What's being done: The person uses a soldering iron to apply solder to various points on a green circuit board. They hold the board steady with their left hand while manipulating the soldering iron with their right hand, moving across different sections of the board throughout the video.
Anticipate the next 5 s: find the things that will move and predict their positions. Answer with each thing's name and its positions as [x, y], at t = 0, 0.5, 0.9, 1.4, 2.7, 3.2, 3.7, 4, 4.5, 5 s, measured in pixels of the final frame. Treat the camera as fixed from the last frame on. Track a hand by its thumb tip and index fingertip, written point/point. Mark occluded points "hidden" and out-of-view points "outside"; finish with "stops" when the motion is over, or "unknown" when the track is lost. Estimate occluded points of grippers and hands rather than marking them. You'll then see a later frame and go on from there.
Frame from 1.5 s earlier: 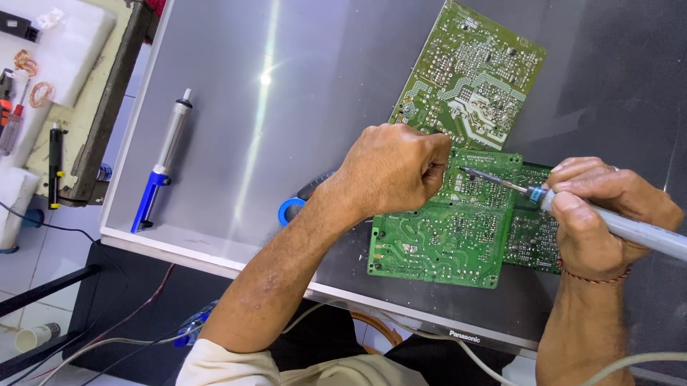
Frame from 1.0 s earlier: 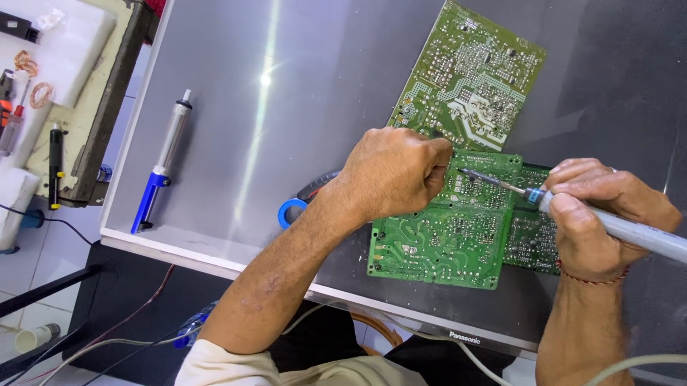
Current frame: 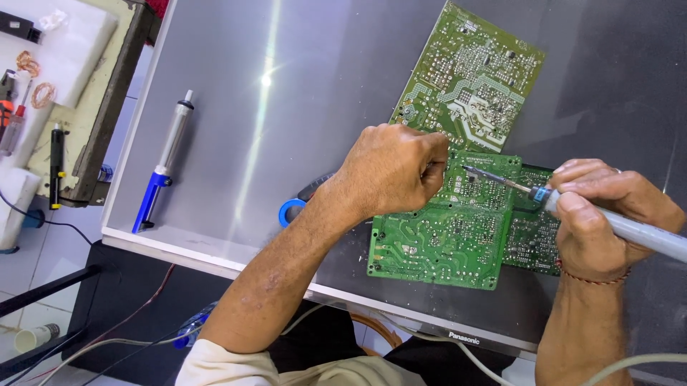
soldering iron with gray-blue handle: [576, 208] [575, 210] [574, 209] [574, 209] [616, 200] [607, 210] stops
left hand: [422, 166]/[431, 169] [424, 166]/[431, 169] [422, 167]/[430, 172] [422, 165]/[430, 170] [433, 150]/[438, 152] [438, 166]/[449, 175] [439, 166]/[447, 169] [439, 165]/[446, 172] stops
right hand: [567, 192]/[577, 194] [558, 195]/[566, 195] [559, 194]/[567, 193] [558, 194]/[565, 194] [603, 187]/[603, 181] [579, 189]/[584, 189] [569, 188]/[572, 188] stops

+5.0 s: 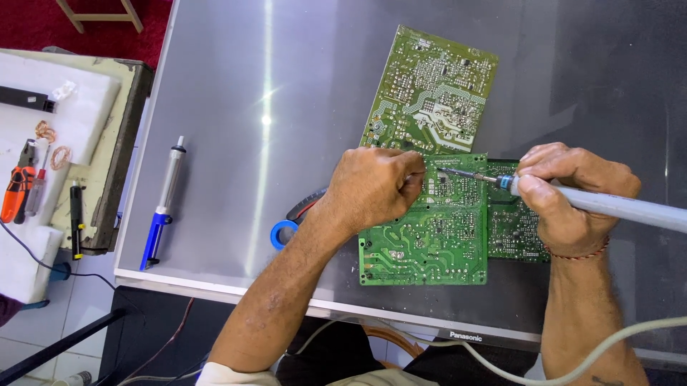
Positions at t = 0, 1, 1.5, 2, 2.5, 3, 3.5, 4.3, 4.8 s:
soldering iron with gray-blue handle: [561, 194] [572, 189] [585, 201] [575, 211] stops
right hand: [526, 177]/[533, 178] [551, 175]/[561, 175] [570, 186]/[576, 188] [543, 192]/[547, 192] [537, 191]/[542, 192] [539, 191]/[543, 192] [538, 192]/[541, 193] [539, 193]/[545, 193] [543, 191]/[548, 191]

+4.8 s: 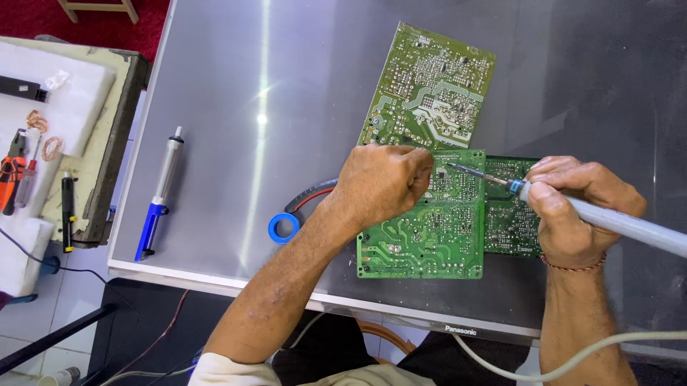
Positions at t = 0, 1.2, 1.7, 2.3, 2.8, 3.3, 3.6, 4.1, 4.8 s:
left hand: [416, 168]/[421, 175] [418, 168]/[422, 174] [411, 166]/[418, 170] [418, 166]/[419, 179] [418, 169]/[416, 180] [419, 167]/[419, 176] [417, 165]/[419, 172] [416, 176]/[423, 175] [426, 158]/[420, 147]

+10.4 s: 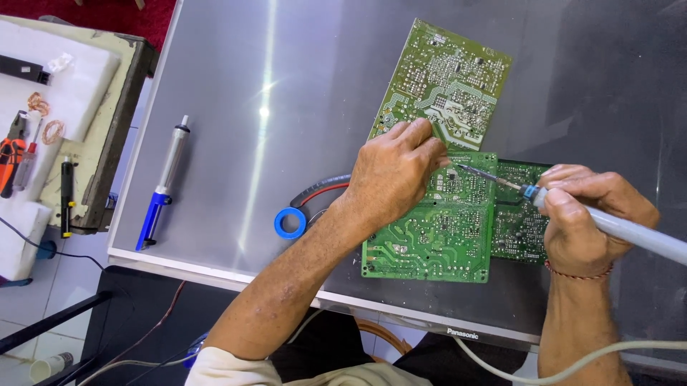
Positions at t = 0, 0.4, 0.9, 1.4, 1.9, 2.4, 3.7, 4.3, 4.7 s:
soldering iron with gray-blue handle: [573, 208] [573, 208] [574, 209] [573, 209] [572, 208] [580, 206] [590, 198] [595, 199] [599, 200]
thin solder wire: [452, 162] [452, 163] [452, 164] [452, 164] [449, 157] [454, 158] [463, 172] [450, 154] [450, 149]
left hand: [449, 160]/[436, 152] [450, 160]/[437, 153] [452, 163]/[438, 154] [452, 163]/[436, 153] [443, 151]/[429, 149] [447, 155]/[432, 150] [461, 170]/[452, 159] [445, 152]/[439, 154] [441, 148]/[443, 143]
right hand: [555, 190]/[560, 192] [552, 189]/[558, 191] [553, 190]/[559, 191] [552, 192]/[558, 192] [555, 191]/[561, 193] [572, 197]/[578, 194] [569, 183]/[565, 178] [576, 182]/[573, 177] [575, 185]/[572, 177]

